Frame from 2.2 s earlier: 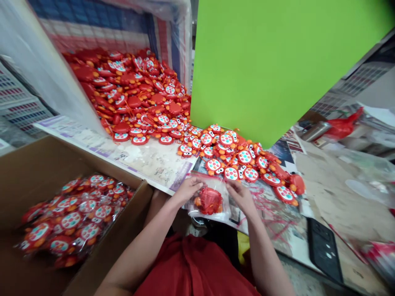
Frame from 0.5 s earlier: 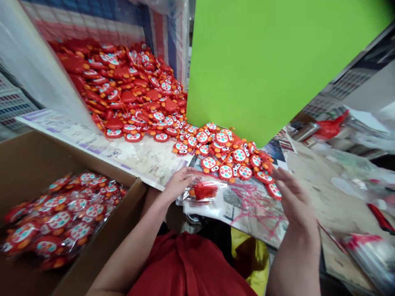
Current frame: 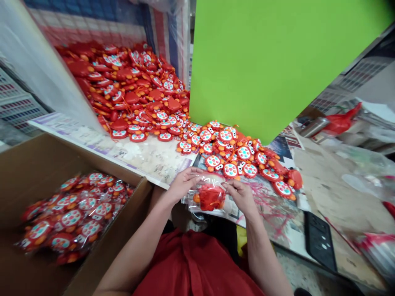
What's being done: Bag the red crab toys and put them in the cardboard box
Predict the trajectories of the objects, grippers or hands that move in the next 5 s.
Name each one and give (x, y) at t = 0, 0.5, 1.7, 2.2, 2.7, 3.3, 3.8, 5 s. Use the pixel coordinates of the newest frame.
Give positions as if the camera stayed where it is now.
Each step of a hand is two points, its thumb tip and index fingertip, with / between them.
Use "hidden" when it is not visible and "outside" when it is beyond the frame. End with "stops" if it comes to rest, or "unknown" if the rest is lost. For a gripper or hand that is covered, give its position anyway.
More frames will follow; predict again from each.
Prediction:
red crab toy: (210, 197) (80, 171) hidden hidden hidden hidden hidden hidden
clear plastic bag: (208, 194) (83, 167) hidden hidden hidden hidden hidden hidden
red crab toy: (230, 170) (229, 170) (235, 172) (219, 169) (210, 185) (208, 197) (210, 195) hidden
left hand: (204, 178)/(202, 173) (99, 164)/(92, 149) (204, 181)/(203, 179) (207, 185)/(210, 182) (209, 182)/(209, 182) (208, 180)/(207, 176) (207, 177)/(207, 177) unknown
right hand: (222, 185)/(220, 187) (224, 170)/(231, 162) (237, 174)/(238, 165) (221, 171)/(223, 162) (213, 171)/(209, 175) (221, 174)/(219, 167) (219, 174)/(215, 166) (259, 195)/(252, 189)

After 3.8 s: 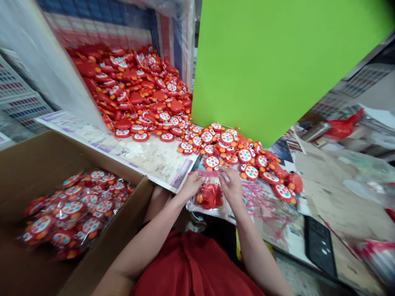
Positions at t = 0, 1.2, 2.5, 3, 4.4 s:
red crab toy: (210, 195) hidden (203, 195) (46, 202) hidden
clear plastic bag: (209, 192) hidden (204, 192) (42, 203) hidden
red crab toy: (212, 162) (212, 162) (212, 162) (210, 162) (212, 185)
clear plastic bag: hidden hidden hidden (202, 195) (210, 196)
right hand: (219, 174)/(216, 167) (259, 197)/(253, 190) (224, 182)/(223, 174) (205, 168)/(209, 155) (214, 173)/(211, 175)

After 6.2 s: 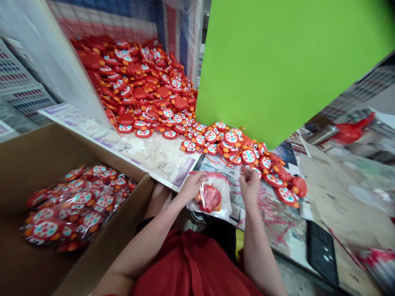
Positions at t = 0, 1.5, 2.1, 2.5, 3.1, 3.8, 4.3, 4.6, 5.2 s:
red crab toy: (210, 198) (211, 194) (209, 197) (213, 197) (153, 162) hidden hidden hidden hidden
clear plastic bag: (209, 194) (210, 192) (209, 193) (210, 193) (152, 161) hidden hidden hidden hidden
red crab toy: (255, 173) (255, 173) (255, 173) (255, 173) (252, 173) (253, 170) (244, 170) (240, 172) (229, 180)
left hand: (204, 179)/(209, 177) (205, 177)/(206, 177) (206, 179)/(205, 177) (201, 177)/(199, 180) (146, 157)/(147, 149) (207, 212)/(211, 196) (211, 183)/(209, 177) (212, 182)/(211, 180) (212, 181)/(212, 177)
right hand: (240, 176)/(241, 170) (274, 197)/(272, 193) (223, 186)/(222, 181) (234, 187)/(230, 186) (247, 172)/(248, 166) (247, 173)/(250, 166) (245, 175)/(247, 167) (242, 176)/(244, 167) (232, 185)/(229, 175)

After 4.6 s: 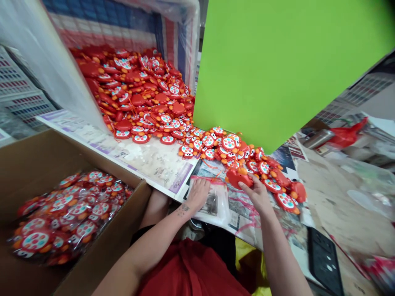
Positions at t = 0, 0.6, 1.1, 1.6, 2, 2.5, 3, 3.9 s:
red crab toy: (238, 178) (227, 187) (220, 176) (213, 188) (209, 204) (210, 202) (209, 201) (208, 197)
left hand: (211, 188)/(209, 186) (211, 187)/(210, 182) (209, 191)/(216, 189) (209, 187)/(211, 187) (210, 185)/(212, 185) (204, 181)/(206, 182) (207, 185)/(214, 183) (203, 180)/(200, 182)
right hand: (240, 182)/(243, 173) (231, 192)/(228, 181) (225, 172)/(223, 168) (221, 172)/(220, 178) (221, 182)/(219, 177) (221, 179)/(219, 172) (216, 178)/(213, 170) (231, 198)/(230, 195)

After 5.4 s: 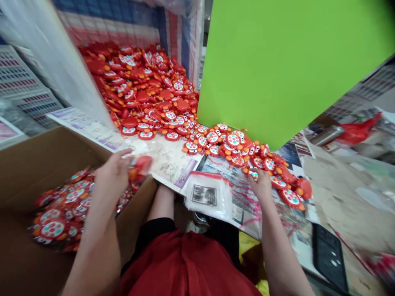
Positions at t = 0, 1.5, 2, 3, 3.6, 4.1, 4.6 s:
red crab toy: (256, 174) (222, 173) (219, 169) (214, 185) (210, 195) (211, 198) (209, 193)
left hand: (134, 159)/(133, 150) (211, 186)/(216, 183) (215, 187)/(214, 186) (213, 181)/(213, 183) (204, 177)/(204, 179) (209, 179)/(215, 180) (203, 179)/(202, 179)
right hand: (248, 174)/(248, 170) (227, 171)/(224, 163) (226, 159)/(220, 160) (223, 180)/(219, 175) (225, 174)/(222, 168) (212, 173)/(207, 167) (257, 178)/(253, 174)

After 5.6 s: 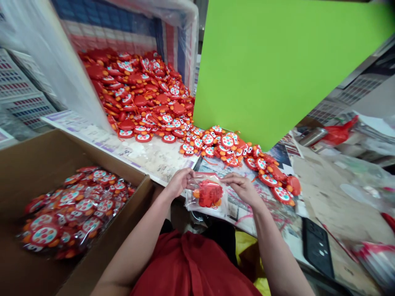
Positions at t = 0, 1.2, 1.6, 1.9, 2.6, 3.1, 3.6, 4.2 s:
red crab toy: (276, 173) (278, 164) (241, 166) (232, 169) (210, 170) (209, 182) (204, 190) (203, 193)
left hand: (195, 172)/(193, 177) (205, 180)/(202, 177) (207, 181)/(206, 183) (207, 183)/(207, 170) (207, 183)/(209, 182) (206, 179)/(207, 180) (198, 173)/(194, 164) (201, 177)/(205, 176)
right hand: (228, 183)/(220, 182) (285, 169)/(285, 167) (254, 168)/(244, 162) (237, 165)/(230, 161) (210, 166)/(210, 160) (220, 172)/(218, 174) (218, 174)/(216, 167) (203, 174)/(198, 164)

